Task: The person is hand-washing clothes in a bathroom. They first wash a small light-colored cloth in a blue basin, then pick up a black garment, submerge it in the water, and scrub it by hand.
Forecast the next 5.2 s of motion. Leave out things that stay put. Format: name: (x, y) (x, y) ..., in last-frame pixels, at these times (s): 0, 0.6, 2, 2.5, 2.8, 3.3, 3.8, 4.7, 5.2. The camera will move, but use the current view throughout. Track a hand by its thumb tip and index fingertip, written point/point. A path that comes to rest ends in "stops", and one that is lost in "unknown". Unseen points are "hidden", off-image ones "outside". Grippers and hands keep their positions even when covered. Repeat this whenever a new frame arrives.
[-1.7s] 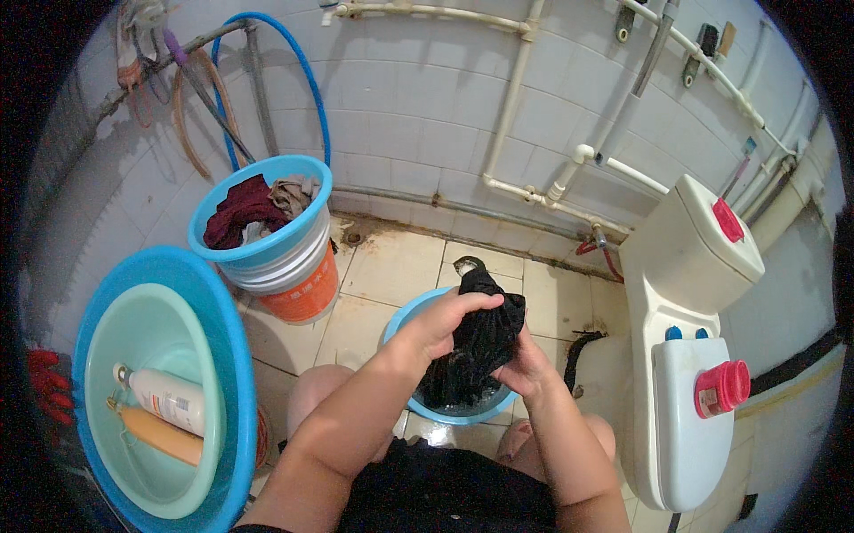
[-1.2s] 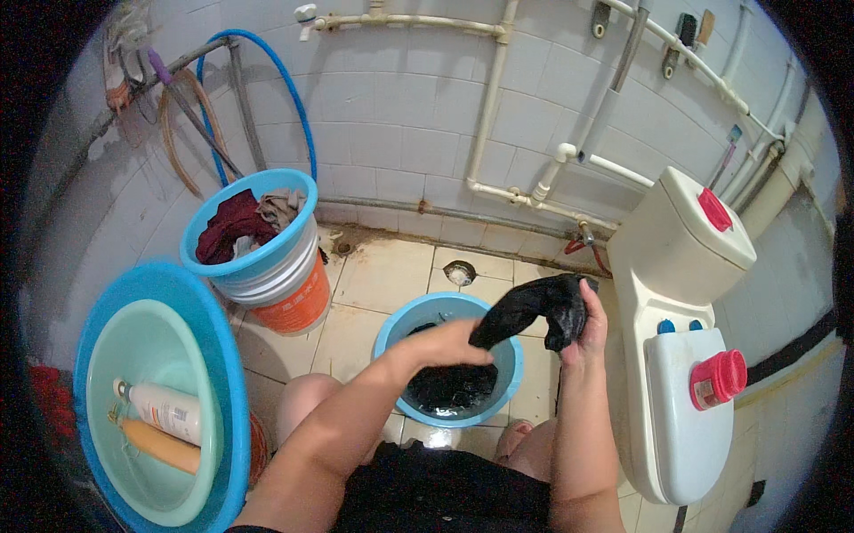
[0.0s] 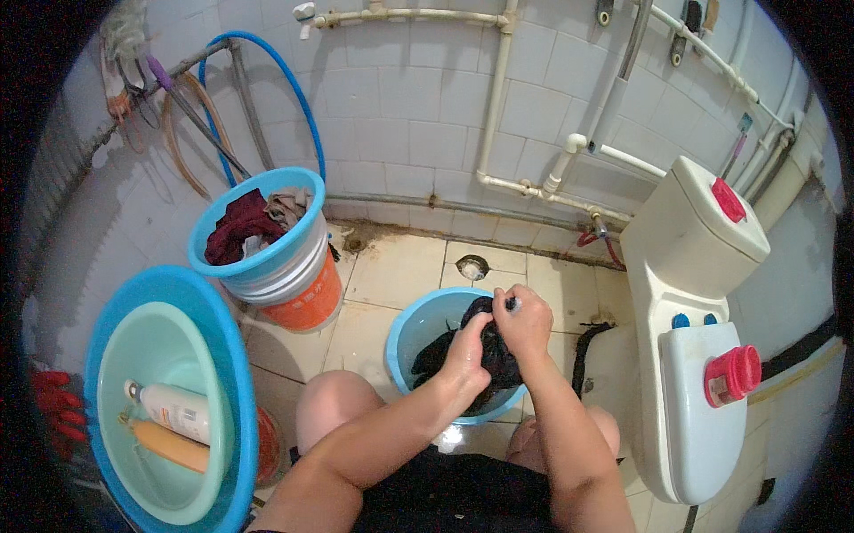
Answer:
black garment: (491, 349) (459, 330) (478, 336) (470, 316) (463, 319) (480, 335) (465, 321) (494, 337) (524, 337)
left hand: (484, 306)/(496, 311) (428, 271)/(451, 274) (472, 289)/(486, 292) (484, 304)/(492, 314) (477, 303)/(488, 305) (471, 278)/(491, 294) (467, 317)/(482, 317) (481, 316)/(488, 294) (499, 349)/(503, 336)
right hand: (481, 308)/(491, 313) (481, 321)/(486, 308) (510, 305)/(517, 294) (470, 341)/(471, 334) (466, 323)/(471, 320) (527, 296)/(536, 286) (465, 321)/(478, 319) (513, 310)/(512, 290) (629, 274)/(608, 264)

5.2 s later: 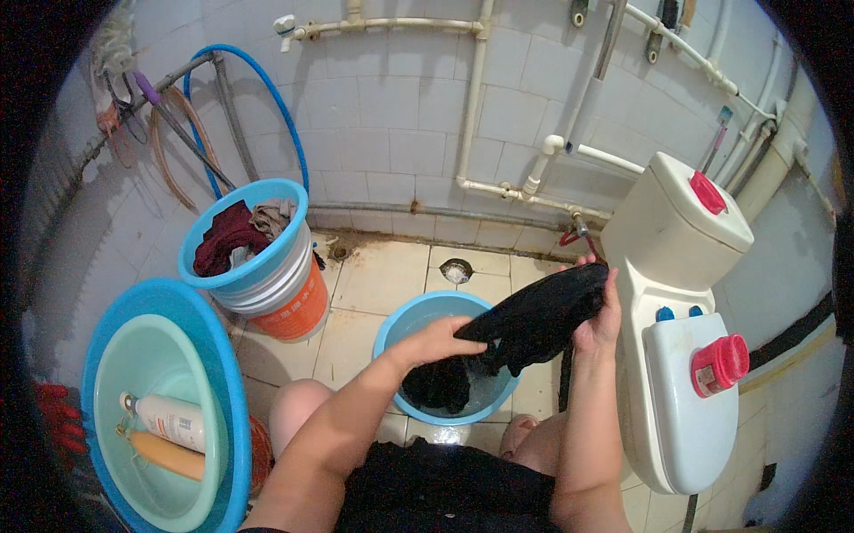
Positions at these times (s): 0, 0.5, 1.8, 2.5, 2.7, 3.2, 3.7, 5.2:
black garment: (507, 336) (445, 318) (474, 345) (455, 345) (466, 349) (452, 336) (456, 322) (477, 304)
left hand: (483, 349)/(486, 336) (428, 262)/(453, 273) (458, 296)/(471, 307) (436, 281)/(453, 283) (432, 279)/(452, 285) (450, 295)/(461, 312) (423, 251)/(446, 262) (448, 285)/(447, 251)
right hand: (610, 269)/(588, 260) (437, 360)/(443, 342) (424, 349)/(443, 355) (482, 296)/(476, 300) (507, 304)/(500, 287) (437, 372)/(435, 361) (508, 304)/(499, 276) (525, 287)/(523, 261)

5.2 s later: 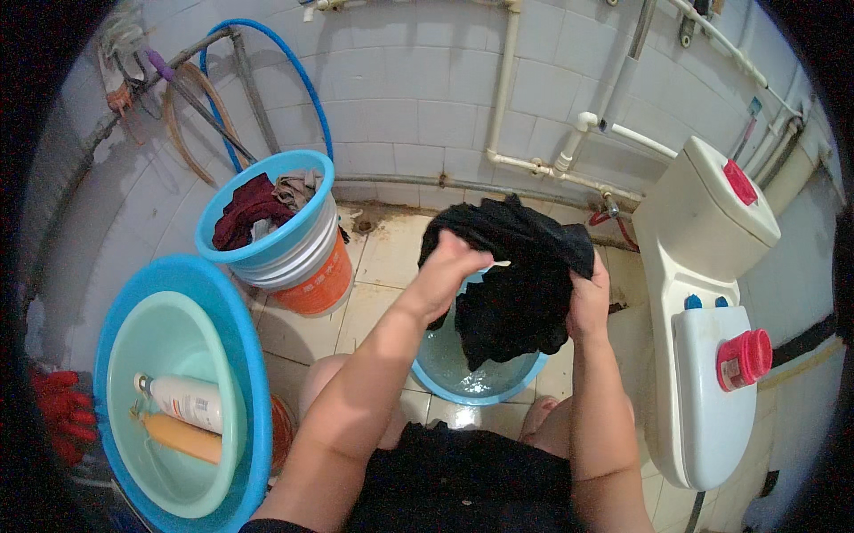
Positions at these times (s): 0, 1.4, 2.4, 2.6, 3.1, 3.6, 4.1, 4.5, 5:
black garment: (514, 280) (485, 307) (515, 299) (511, 302) (493, 310) (497, 317) (489, 295) (498, 302) (497, 308)
left hand: (485, 259)/(483, 224) (468, 249)/(482, 247) (498, 299)/(482, 278) (480, 272)/(484, 273) (479, 259)/(492, 269) (495, 275)/(502, 255) (446, 226)/(459, 231) (457, 256)/(457, 242) (461, 259)/(455, 251)
right hand: (562, 264)/(561, 237) (499, 336)/(506, 314) (570, 249)/(547, 243) (571, 252)/(551, 250) (519, 273)/(512, 270) (521, 280)/(521, 255) (545, 289)/(538, 271) (577, 274)/(568, 261) (560, 270)/(553, 257)

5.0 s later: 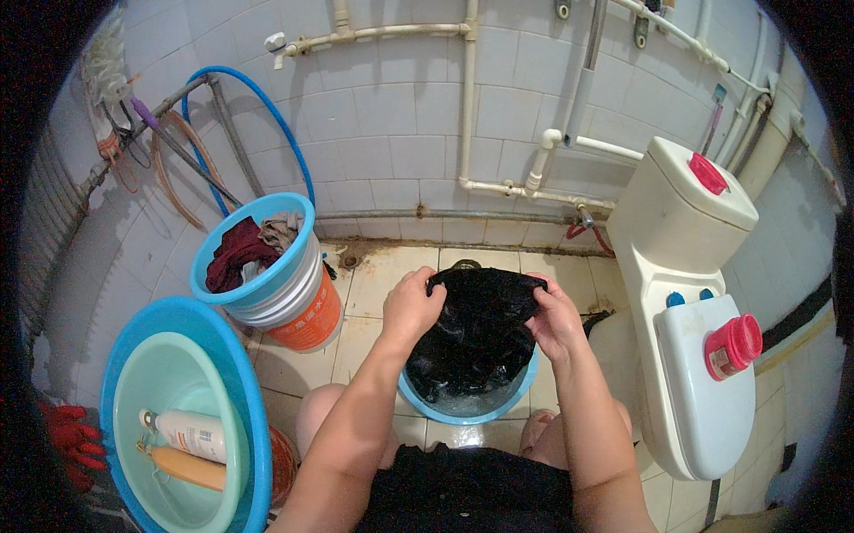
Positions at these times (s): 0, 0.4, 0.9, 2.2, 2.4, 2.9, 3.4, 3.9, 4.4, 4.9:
black garment: (476, 329) (480, 328) (487, 340) (508, 345) (510, 336) (503, 346) (500, 342) (491, 336) (478, 348) (482, 333)
left hand: (438, 287)/(433, 279) (427, 281)/(435, 270) (450, 311)/(470, 300) (528, 305)/(538, 300) (508, 291)/(520, 289) (488, 284)/(507, 296) (485, 284)/(503, 295) (477, 283)/(500, 287) (492, 301)/(503, 298) (469, 280)/(475, 277)
right hand: (533, 287)/(526, 275) (543, 282)/(543, 270) (569, 301)/(558, 292) (539, 327)/(543, 291) (596, 306)/(599, 283) (731, 327)/(734, 338) (727, 321)/(729, 333) (672, 255)/(668, 272) (505, 282)/(484, 285) (514, 270)/(505, 268)

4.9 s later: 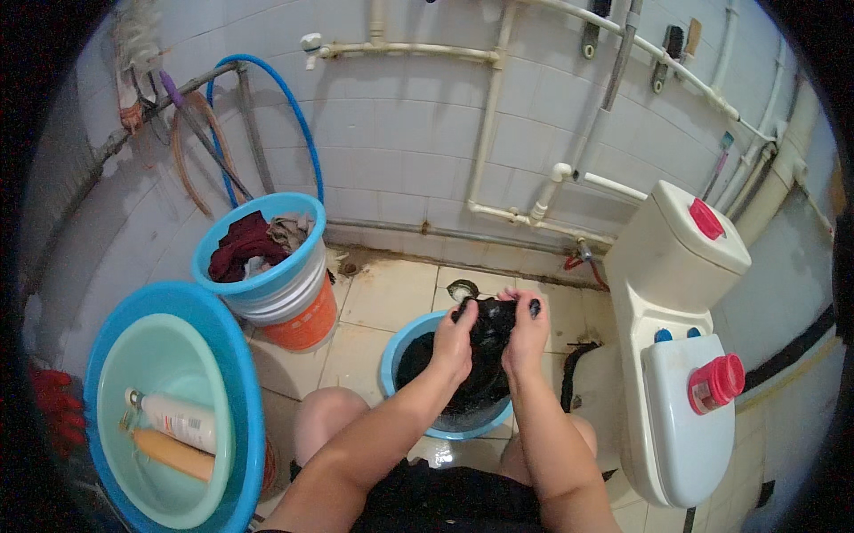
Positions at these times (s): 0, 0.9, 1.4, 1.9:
black garment: (480, 353) (427, 365) (439, 362) (443, 355)
left hand: (472, 301)/(478, 298) (461, 309)/(475, 303) (474, 323)/(485, 312) (452, 306)/(471, 313)
right hand: (517, 296)/(508, 293) (470, 319)/(468, 299) (492, 305)/(488, 290) (462, 330)/(460, 338)

